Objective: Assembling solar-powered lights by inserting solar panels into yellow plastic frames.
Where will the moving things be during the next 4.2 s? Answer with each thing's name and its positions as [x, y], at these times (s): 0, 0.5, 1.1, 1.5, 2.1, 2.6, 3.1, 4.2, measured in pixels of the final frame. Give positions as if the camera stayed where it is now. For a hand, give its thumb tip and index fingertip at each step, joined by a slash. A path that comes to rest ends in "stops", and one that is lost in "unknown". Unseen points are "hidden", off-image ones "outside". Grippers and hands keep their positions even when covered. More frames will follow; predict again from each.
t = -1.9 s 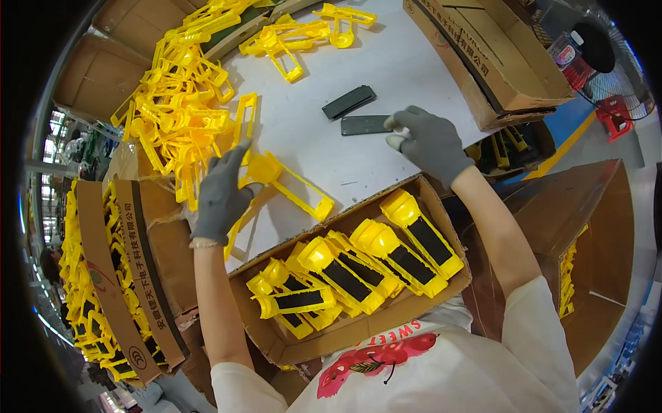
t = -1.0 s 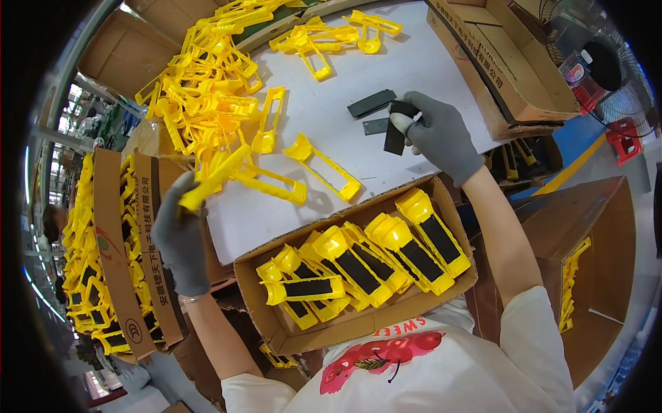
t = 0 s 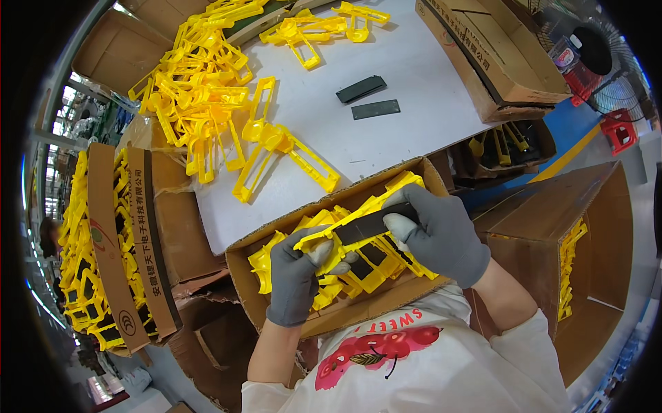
yellow plastic frame: [352, 217] [355, 253] stops
yellow plastic frame: [305, 159] [305, 159] [305, 159] [305, 159] [292, 141] [340, 208] [351, 227] [319, 273]
black solar panel: [372, 224] [361, 262] [364, 258] stops
black solar panel: [375, 108] [375, 108] [375, 108] [375, 108] [389, 141] [358, 214] [368, 233] [325, 278]
left hand: [326, 244]/[329, 228] [333, 272]/[334, 256] [339, 244]/[319, 212] [276, 149]/[292, 124] [263, 157]/[263, 147] [308, 234]/[313, 217] [328, 251]/[335, 232] [308, 265]/[280, 220]
right hand: [388, 221]/[393, 209] [390, 245]/[408, 202] [388, 289]/[400, 268] [403, 143]/[405, 135] [369, 132]/[372, 121] [389, 202]/[386, 189] [393, 226]/[394, 212] [380, 312]/[392, 288]

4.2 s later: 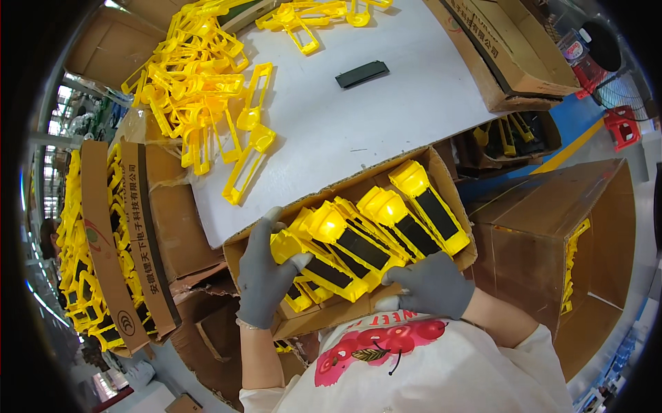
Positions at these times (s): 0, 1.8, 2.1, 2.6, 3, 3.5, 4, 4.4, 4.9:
yellow plastic frame: [248, 165] [321, 206] [340, 216] [340, 250] [349, 289] [349, 249] stops
yellow plastic frame: [255, 97] [255, 97] [255, 97] [255, 97] [255, 97] [255, 97] [280, 89] [289, 125] [341, 199]
black solar panel: [361, 73] [349, 213] [359, 223] [353, 253] stops
black solar panel: hidden [360, 87] [360, 87] [360, 87] [360, 87] [360, 87] [360, 91] [358, 108] [359, 200]
left hand: [309, 258]/[280, 211] [294, 232]/[299, 218] [313, 244]/[318, 225] [327, 267]/[325, 250] [332, 295]/[330, 279] [278, 170]/[272, 146] [266, 112]/[257, 108] [261, 155]/[269, 145] [315, 220]/[321, 204]
right hand: [382, 307]/[395, 282] [373, 205]/[373, 195] [382, 218]/[383, 205] [382, 242]/[398, 215] [377, 290]/[389, 272] [402, 225]/[417, 210] [377, 98]/[377, 83] [370, 111]/[375, 108] [372, 193]/[381, 185]

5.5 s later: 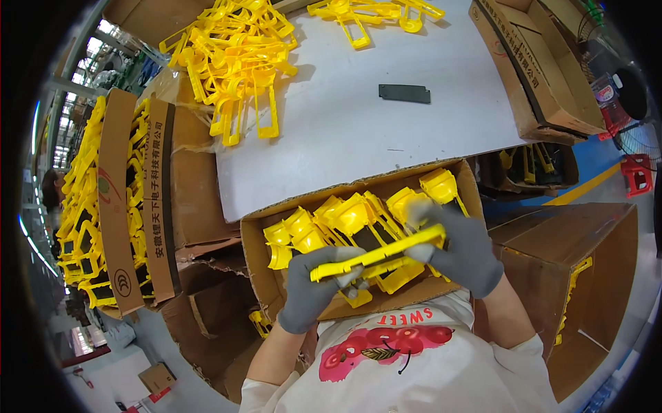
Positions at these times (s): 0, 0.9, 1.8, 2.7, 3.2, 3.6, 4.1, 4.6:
yellow plastic frame: [376, 254] [272, 272] [272, 272] [272, 272] [272, 272] [272, 272] hidden hidden
yellow plastic frame: [266, 105] [266, 105] [250, 119] [359, 233] [395, 267] [344, 299] [272, 280] [282, 268]
black solar panel: [383, 262] [276, 279] [276, 279] [276, 279] [276, 279] [276, 279] hidden hidden
black solar panel: [403, 93] [403, 93] [415, 95] [368, 238] [363, 276] [359, 300] [287, 273] [285, 272]
left hand: [355, 270]/[358, 254] [227, 181]/[225, 158] [232, 117]/[237, 108] [328, 260]/[334, 240] [364, 295]/[363, 276] [314, 312]/[306, 295] [268, 261]/[247, 226] [256, 272]/[268, 256]
right hand: [407, 245]/[421, 215] [422, 155]/[428, 136] [424, 107]/[431, 108] [379, 235]/[386, 227] [416, 260]/[418, 228] [392, 302]/[392, 284] [488, 239]/[497, 216] [482, 219]/[485, 202]

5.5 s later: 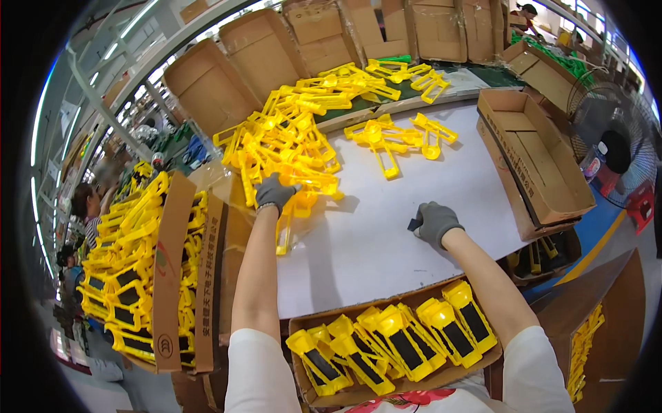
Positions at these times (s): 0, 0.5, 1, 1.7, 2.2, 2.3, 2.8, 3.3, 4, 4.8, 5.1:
yellow plastic frame: [293, 200] [287, 196] [381, 281] [386, 327] [385, 343] [388, 343] [360, 339] [390, 326] [407, 326] [393, 331] [361, 345]
black solar panel: [419, 221] [432, 218] [406, 298] [402, 327] [393, 348] [394, 350] [366, 340] [392, 327] [410, 328] [395, 331] [366, 345]
empty shallow cardboard tray: [534, 155] [534, 155] [534, 155] [534, 155] [534, 155] [534, 155] [554, 118] hidden hidden [591, 254] [574, 262]
left hand: [296, 185]/[276, 174] [274, 196]/[271, 190] [354, 301]/[361, 290] [370, 340]/[369, 326] [366, 348]/[359, 335] [359, 346]/[353, 330] [346, 345]/[342, 334] [371, 333]/[369, 324] [391, 330]/[390, 319] [366, 349]/[367, 333] [338, 343]/[342, 331]
right hand: [418, 230]/[422, 217] [424, 224]/[430, 216] [423, 298]/[422, 283] [418, 329]/[440, 300] [421, 350]/[430, 334] [430, 344]/[441, 317] [561, 180]/[571, 177] unknown

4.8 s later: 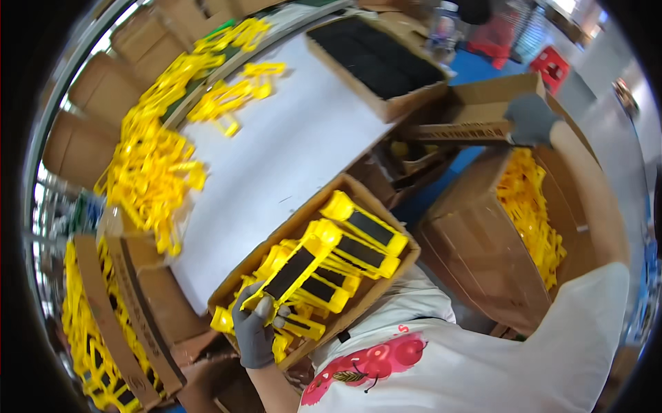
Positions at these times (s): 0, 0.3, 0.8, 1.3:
yellow plastic frame: [289, 274] [264, 301] [305, 275] hidden
black solar panel: [290, 273] [268, 299] [307, 281] hidden
empty shallow cardboard tray: [478, 108] [455, 122] [471, 108] [471, 108]
left hand: [264, 302]/[261, 287] [236, 309]/[234, 296] [303, 217]/[290, 205] [305, 134]/[302, 123]
right hand: [515, 134]/[514, 121] [470, 120]/[468, 103] [398, 137]/[399, 123] [435, 81]/[421, 63]

